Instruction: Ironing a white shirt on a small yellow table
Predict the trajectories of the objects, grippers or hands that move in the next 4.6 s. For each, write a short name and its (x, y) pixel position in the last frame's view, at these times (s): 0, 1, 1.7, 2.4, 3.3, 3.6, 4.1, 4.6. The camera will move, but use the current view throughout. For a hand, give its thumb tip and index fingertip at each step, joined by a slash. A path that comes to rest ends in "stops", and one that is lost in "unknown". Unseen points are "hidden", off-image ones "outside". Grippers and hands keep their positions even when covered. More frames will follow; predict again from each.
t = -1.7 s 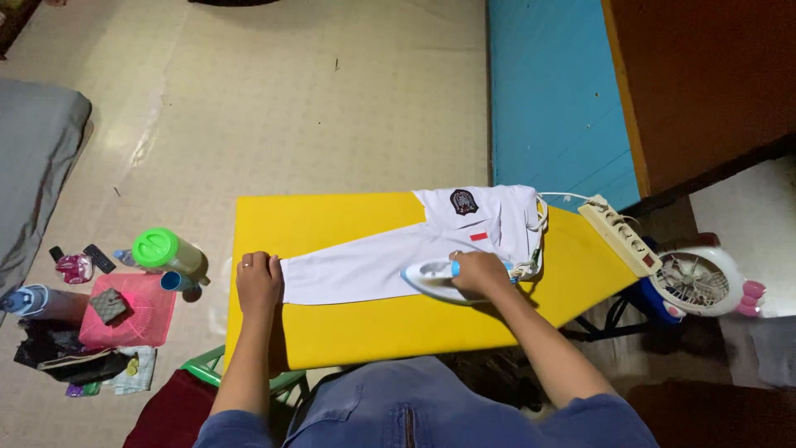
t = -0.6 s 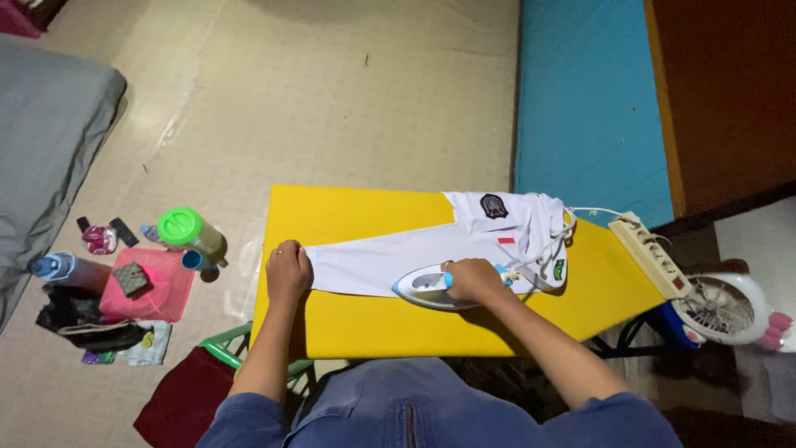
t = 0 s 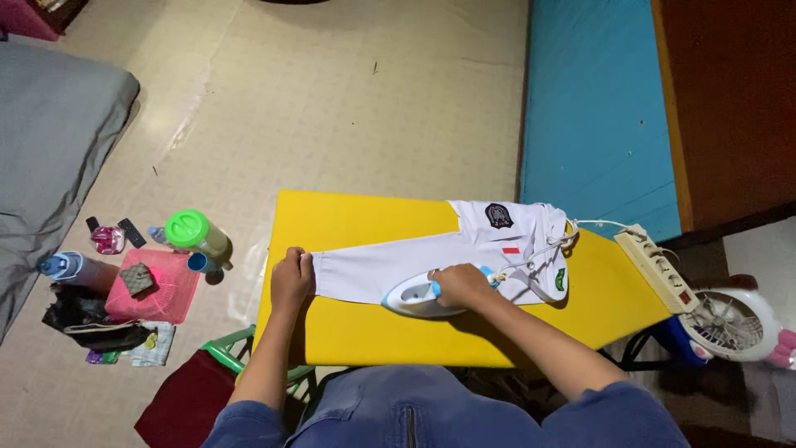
white long-sleeved shirt: (448, 253) (446, 251) (448, 255) (453, 259) (449, 265) (454, 273) (453, 262) (449, 262)
white and blue iron: (430, 294) (444, 285) (497, 301) (578, 337) (490, 112) (411, 265) (403, 280) (384, 271)
left hand: (306, 254)/(301, 254) (310, 255)/(301, 242) (309, 253)/(301, 239) (304, 253)/(293, 238) (298, 265)/(293, 276) (298, 265)/(292, 273) (297, 266)/(290, 275) (289, 266)/(284, 262)
right hand: (443, 292)/(435, 278) (448, 282)/(453, 269) (508, 293)/(509, 284) (584, 330)/(592, 315) (507, 135)/(516, 117) (419, 255)/(404, 241) (408, 274)/(403, 264) (391, 263)/(386, 252)

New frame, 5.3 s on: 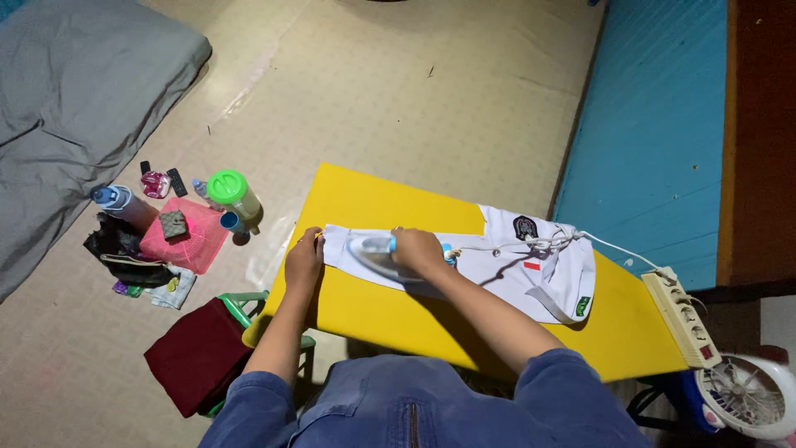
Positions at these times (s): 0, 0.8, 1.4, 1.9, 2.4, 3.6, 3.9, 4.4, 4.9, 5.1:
white long-sleeved shirt: (473, 264) (475, 255) (465, 264) (474, 264) (464, 266) (485, 180) (548, 233) (567, 132) (532, 97) (536, 89)
white and blue iron: (396, 255) (461, 280) (512, 292) (587, 360) (767, 323) (600, 341) (676, 347) stops
left hand: (322, 236)/(318, 229) (329, 245)/(333, 231) (332, 246)/(337, 233) (331, 244)/(326, 236) (333, 259)/(332, 259) (465, 37)/(459, 37) (573, 190)/(569, 177) (529, 184)/(524, 153) (456, 57)/(453, 57) outside
right hand: (400, 253)/(393, 241) (465, 270)/(468, 267) (516, 283)/(524, 272) (599, 355)/(594, 344) (789, 333)/(791, 333) (560, 352)/(574, 333) (588, 312)/(612, 283) (647, 24)/(652, 9) outside outside

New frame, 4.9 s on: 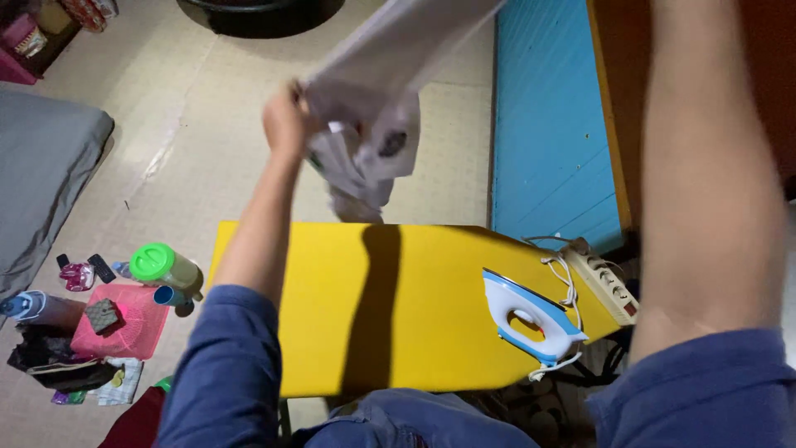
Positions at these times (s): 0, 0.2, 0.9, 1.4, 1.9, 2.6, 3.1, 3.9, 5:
white long-sleeved shirt: (367, 118) (357, 113) (331, 262) (328, 261) (333, 261) (325, 264) (324, 266) (328, 266) (322, 270)
white and blue iron: (531, 319) (531, 319) (531, 319) (531, 319) (535, 310) (425, 330) (416, 340) (458, 360) (423, 327)
left hand: (302, 93)/(301, 93) (271, 38)/(276, 28) (255, 273)/(249, 274) (246, 257)/(251, 254) stops
right hand: (609, 8)/outside (681, 32)/outside (476, 326)/(477, 317) (481, 328)/(484, 323) (513, 327)/(516, 307) (435, 324)/(436, 309) (435, 333)/(435, 317) (470, 357)/(469, 343) (435, 308)/(441, 303)

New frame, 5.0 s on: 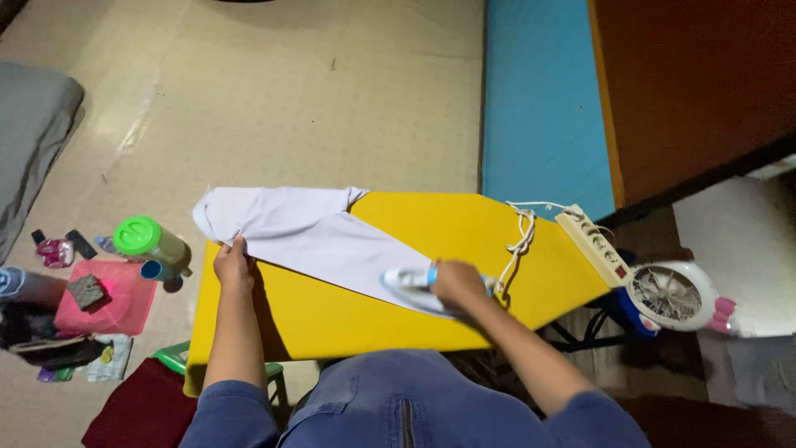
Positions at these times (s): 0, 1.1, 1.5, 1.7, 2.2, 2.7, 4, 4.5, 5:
white and blue iron: (430, 287) (370, 238) (366, 244) (352, 226) (332, 229) (322, 231) (378, 249) (401, 240) (443, 243)
left hand: (240, 235)/(244, 235) (247, 243)/(229, 245) (284, 259)/(280, 248) (277, 260)/(272, 244) (275, 262)/(261, 241) (260, 264)/(245, 244) (284, 263)/(278, 253) stops
right hand: (433, 277)/(439, 272) (378, 234)/(378, 230) (375, 244)/(373, 238) (362, 229)/(362, 221) (344, 230)/(344, 222) (334, 235)/(333, 226) (396, 254)/(397, 246) (413, 247)/(416, 239) (446, 252)/(445, 240)

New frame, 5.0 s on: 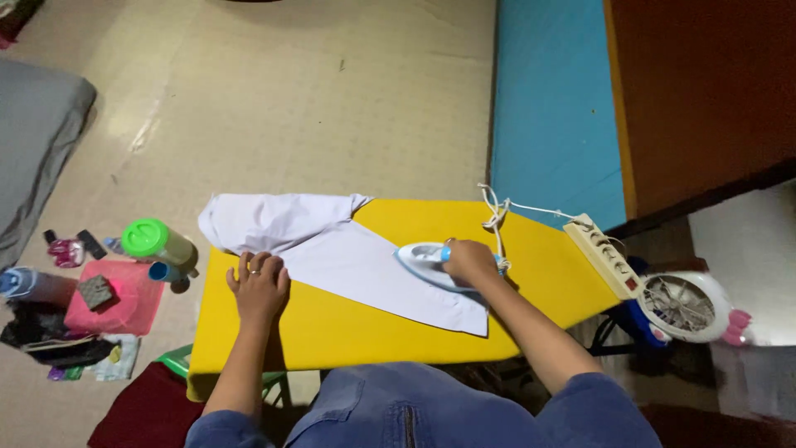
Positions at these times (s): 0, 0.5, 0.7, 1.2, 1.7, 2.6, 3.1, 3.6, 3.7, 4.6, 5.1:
white long-sleeved shirt: (330, 249) (330, 249) (330, 249) (330, 249) (330, 249) (285, 124) (306, 98) (388, 158) (410, 226) (418, 263) (415, 270)
white and blue iron: (445, 265) (431, 289) (448, 254) (578, 274) (595, 288) (594, 278) stops
left hand: (285, 272)/(279, 261) (284, 272)/(277, 260) (285, 272)/(278, 261) (297, 280)/(284, 274) (402, 297)/(403, 310) (279, 21)/(304, 36) (155, 39)/(187, 48) unknown
right hand: (450, 266)/(449, 253) (434, 279)/(435, 275) (450, 244)/(453, 240) (572, 273)/(580, 267) (555, 297)/(563, 284) (380, 182)/(389, 152) (465, 59)/(462, 53) (589, 205)/(591, 172) (545, 287)/(537, 273) (527, 312)/(533, 315) (515, 363)/(511, 352)

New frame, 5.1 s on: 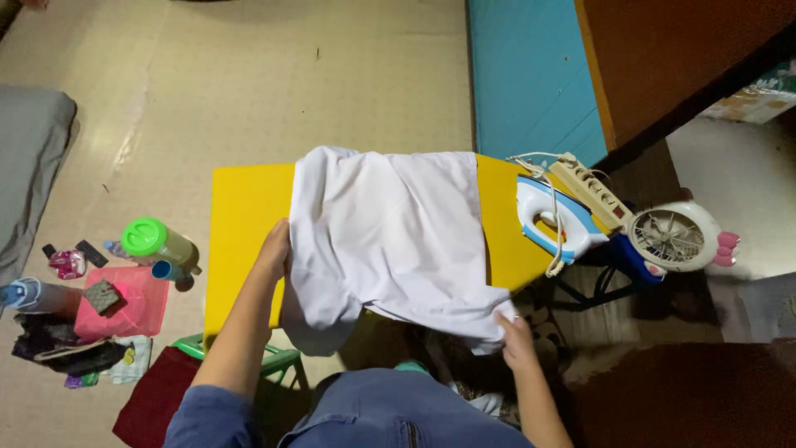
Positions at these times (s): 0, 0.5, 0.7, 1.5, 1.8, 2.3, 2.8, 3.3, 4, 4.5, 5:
white long-sleeved shirt: (389, 239) (391, 247) (386, 246) (373, 248) (368, 253) (380, 243) (388, 244) (380, 248) (372, 232) stops
white and blue iron: (556, 220) (556, 220) (556, 220) (556, 220) (556, 220) (556, 220) (556, 220) (556, 220) (556, 220) (548, 223) (479, 236)
left hand: (295, 221)/(309, 223) (275, 283)/(283, 290) (278, 245)/(297, 251) (247, 188)/(253, 199) (237, 201)/(254, 208) (262, 280)/(276, 282) (268, 217)/(262, 202) (367, 179)/(370, 169) (384, 206)/(386, 189) (486, 311)/(494, 305) (459, 324)/(466, 324)
right hand: (494, 317)/(490, 308) (503, 326)/(504, 329) (495, 232)/(497, 231) (455, 158)/(466, 151) (465, 174)/(476, 166) (493, 274)/(502, 257) (483, 192)/(488, 188) (457, 176)/(464, 168) (465, 199)/(469, 182) (523, 244)/(529, 230) (478, 239)/(479, 221)

